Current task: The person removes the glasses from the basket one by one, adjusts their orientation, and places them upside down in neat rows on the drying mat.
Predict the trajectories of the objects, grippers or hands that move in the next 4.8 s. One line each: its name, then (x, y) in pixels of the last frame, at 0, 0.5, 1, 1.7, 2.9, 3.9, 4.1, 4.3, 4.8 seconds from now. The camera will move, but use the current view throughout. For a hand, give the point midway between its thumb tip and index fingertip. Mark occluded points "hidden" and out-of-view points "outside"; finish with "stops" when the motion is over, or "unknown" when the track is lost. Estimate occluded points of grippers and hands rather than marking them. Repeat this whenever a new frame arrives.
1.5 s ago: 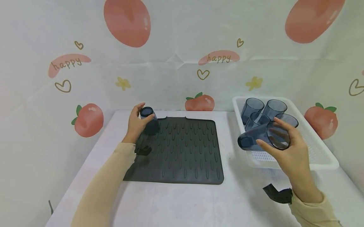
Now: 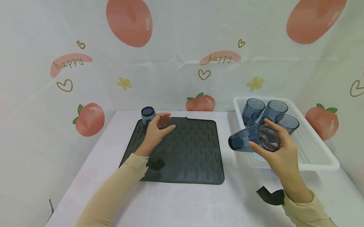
blue translucent drinking glass: (254, 138) (248, 140) (242, 143) (235, 143) (227, 145) (222, 147) (221, 147) (221, 148) (218, 150)
left hand: (170, 121) (181, 127) (188, 135) (199, 143) (209, 150) (211, 151) (210, 151) (210, 152) (207, 153)
right hand: (258, 134) (251, 135) (245, 137) (238, 137) (231, 140) (225, 142) (225, 142) (225, 143) (227, 147)

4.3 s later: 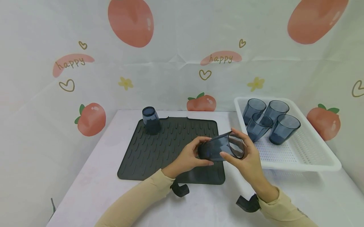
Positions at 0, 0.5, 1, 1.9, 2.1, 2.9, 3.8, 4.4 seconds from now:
blue translucent drinking glass: (221, 148) (218, 150) (215, 150) (211, 150) (210, 150) (202, 144) (196, 142) (189, 137)
left hand: (211, 152) (208, 153) (203, 151) (202, 144) (203, 143) (198, 137) (195, 135) (189, 128)
right hand: (226, 143) (228, 147) (224, 151) (217, 156) (216, 157) (218, 158) (218, 161) (217, 162)

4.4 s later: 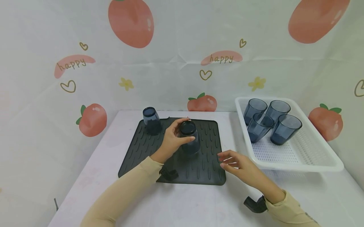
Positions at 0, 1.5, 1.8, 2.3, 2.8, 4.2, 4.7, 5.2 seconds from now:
blue translucent drinking glass: (189, 137) (181, 122) stops
left hand: (189, 129) (179, 112) stops

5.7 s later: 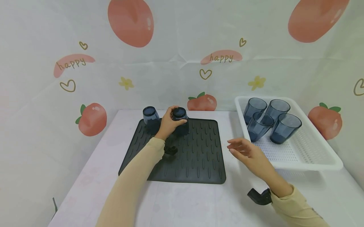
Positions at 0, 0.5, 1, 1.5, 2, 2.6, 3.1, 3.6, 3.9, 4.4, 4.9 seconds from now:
right hand: (227, 147) (243, 136) (257, 124) (269, 117) (286, 110) (291, 108) (292, 107) (289, 108) (289, 108) (290, 110) (288, 113)

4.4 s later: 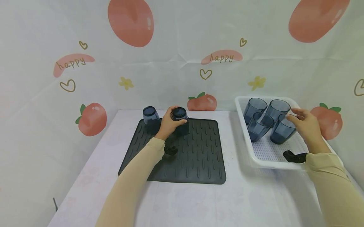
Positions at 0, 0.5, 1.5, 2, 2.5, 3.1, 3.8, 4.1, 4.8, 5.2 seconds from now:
right hand: (290, 111) (288, 113) (286, 115) stops

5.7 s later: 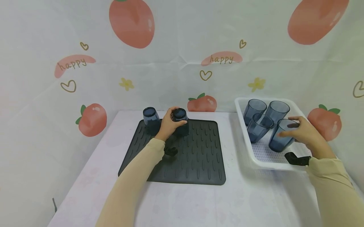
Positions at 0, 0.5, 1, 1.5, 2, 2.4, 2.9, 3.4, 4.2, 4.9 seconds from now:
blue translucent drinking glass: (283, 136) (285, 135) (287, 133) (288, 131) (287, 129) (284, 127) (279, 127) (273, 127) (262, 128) (247, 131)
right hand: (284, 126) (285, 126) (289, 123) (291, 121) (292, 120) (289, 116) (283, 117) (278, 118) (267, 120) (253, 125)

